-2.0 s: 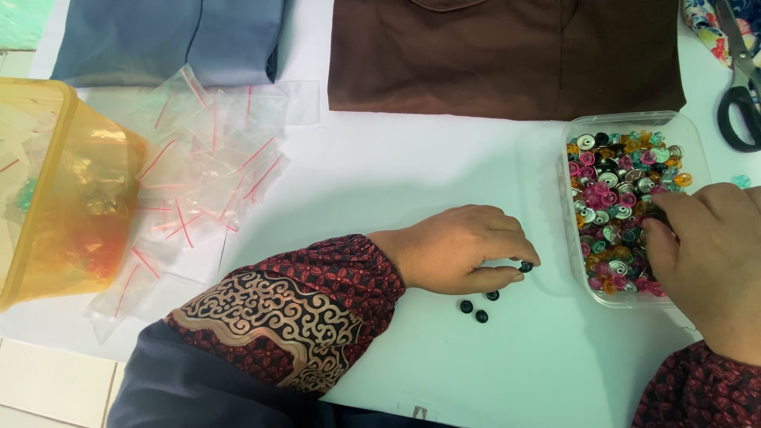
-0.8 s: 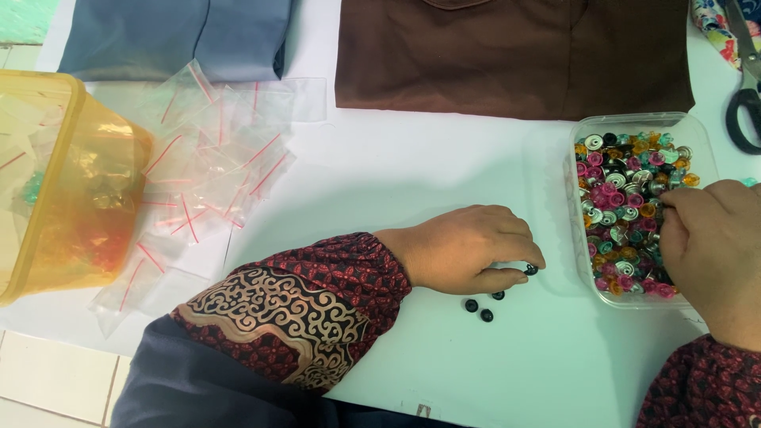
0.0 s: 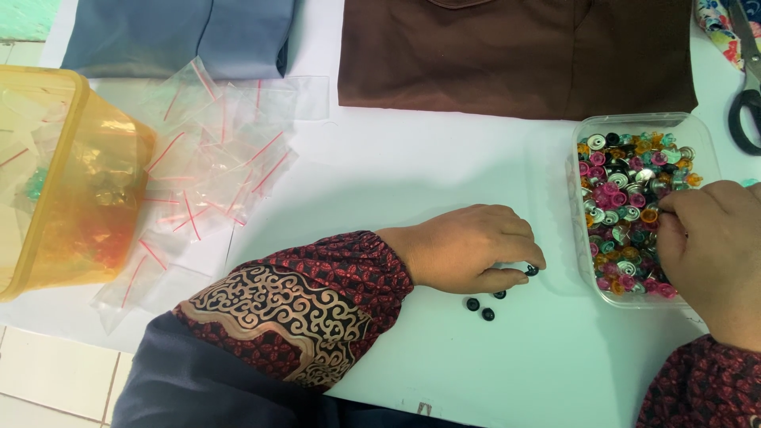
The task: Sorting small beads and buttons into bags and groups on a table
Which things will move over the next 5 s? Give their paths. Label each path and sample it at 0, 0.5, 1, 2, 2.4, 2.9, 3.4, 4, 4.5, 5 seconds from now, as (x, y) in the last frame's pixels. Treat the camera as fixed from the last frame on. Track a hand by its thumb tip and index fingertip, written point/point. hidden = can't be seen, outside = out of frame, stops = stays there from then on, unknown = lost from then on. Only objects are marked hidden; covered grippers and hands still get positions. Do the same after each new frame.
right hand: (669, 213)/(668, 200) (670, 211)/(662, 197) (670, 213)/(658, 197) (671, 212)/(666, 189) (660, 212)/(653, 190) (655, 213)/(653, 192) (646, 221)/(649, 194) stops

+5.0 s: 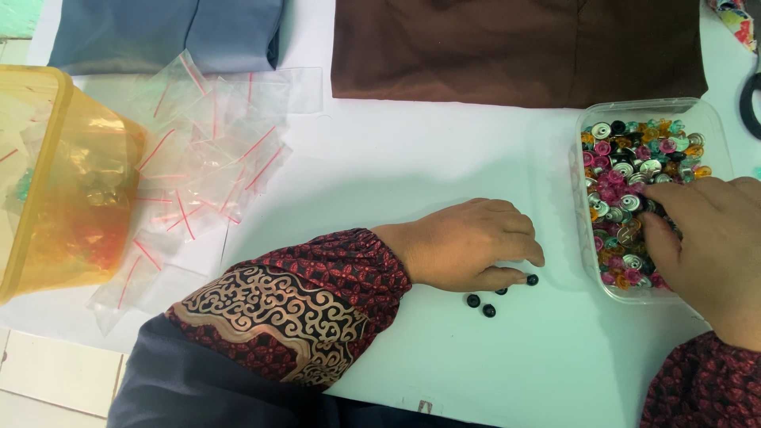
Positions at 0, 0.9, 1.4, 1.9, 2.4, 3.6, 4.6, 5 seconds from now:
right hand: (649, 214)/(652, 186) (654, 210)/(647, 191) (694, 204)/(688, 186) (690, 250)/(688, 228) (675, 253)/(669, 240) (677, 207)/(664, 192) (653, 217)/(635, 201) (648, 213)/(633, 200)

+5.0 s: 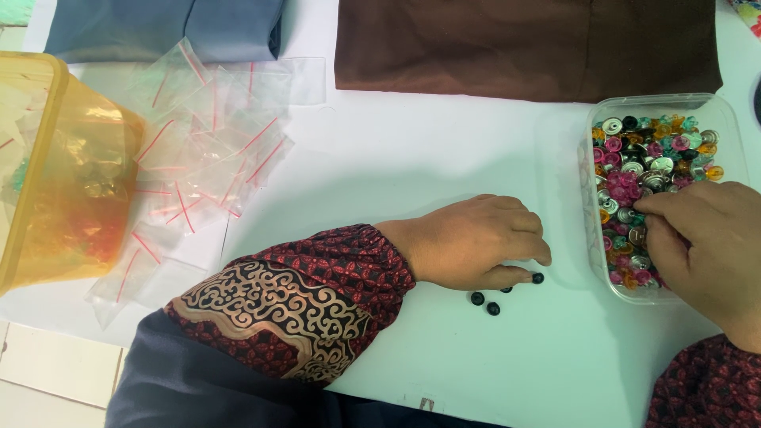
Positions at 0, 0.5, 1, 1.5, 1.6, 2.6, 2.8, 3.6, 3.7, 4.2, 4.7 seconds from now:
right hand: (655, 213)/(639, 199) (649, 217)/(637, 201) (643, 220)/(634, 201) (641, 222)/(634, 204) (642, 221)/(633, 206) (636, 223)/(632, 205) stops

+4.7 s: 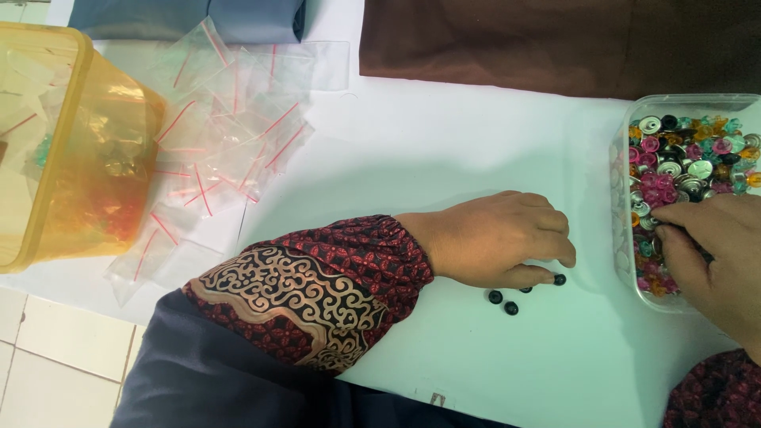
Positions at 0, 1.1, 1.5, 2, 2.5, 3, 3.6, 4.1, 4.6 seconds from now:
left hand: (549, 280)/(568, 263) (553, 249)/(578, 255) (532, 221)/(577, 232) (538, 236)/(566, 248) (536, 232)/(580, 248) (544, 199)/(587, 200) (538, 209)/(561, 214) (511, 212)/(534, 216) (513, 235)/(550, 226)
right hand: (665, 226)/(657, 207) (599, 271)/(610, 244) (679, 227)/(666, 209) unknown

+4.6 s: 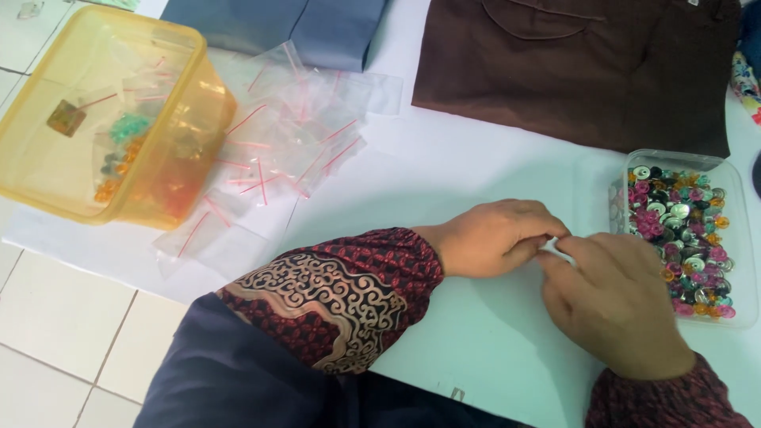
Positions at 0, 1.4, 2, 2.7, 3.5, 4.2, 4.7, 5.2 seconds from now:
black button: hidden hidden (687, 237) (548, 269) (544, 280) stops
left hand: (532, 248)/(565, 242) (530, 277)/(548, 270) (529, 278)/(547, 273) (531, 279)/(536, 279) (530, 278)/(541, 274) (530, 282)/(545, 274) stops
right hand: (563, 260)/(550, 258) (750, 240)/(740, 228) (696, 244)/(702, 228) (556, 273)/(551, 266) (619, 268)/(618, 251) unknown

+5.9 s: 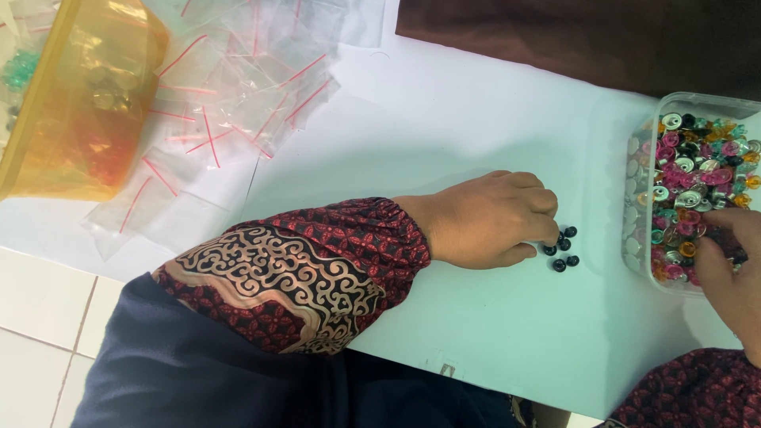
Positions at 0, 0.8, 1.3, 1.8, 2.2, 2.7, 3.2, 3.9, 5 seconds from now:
right hand: (704, 242)/(711, 213) (698, 243)/(702, 211) (699, 241)/(702, 214) (699, 233)/(699, 213) (678, 226)/(691, 193) (660, 228)/(671, 198) (660, 230)/(674, 197) (660, 231)/(671, 200) (663, 236)/(671, 201)

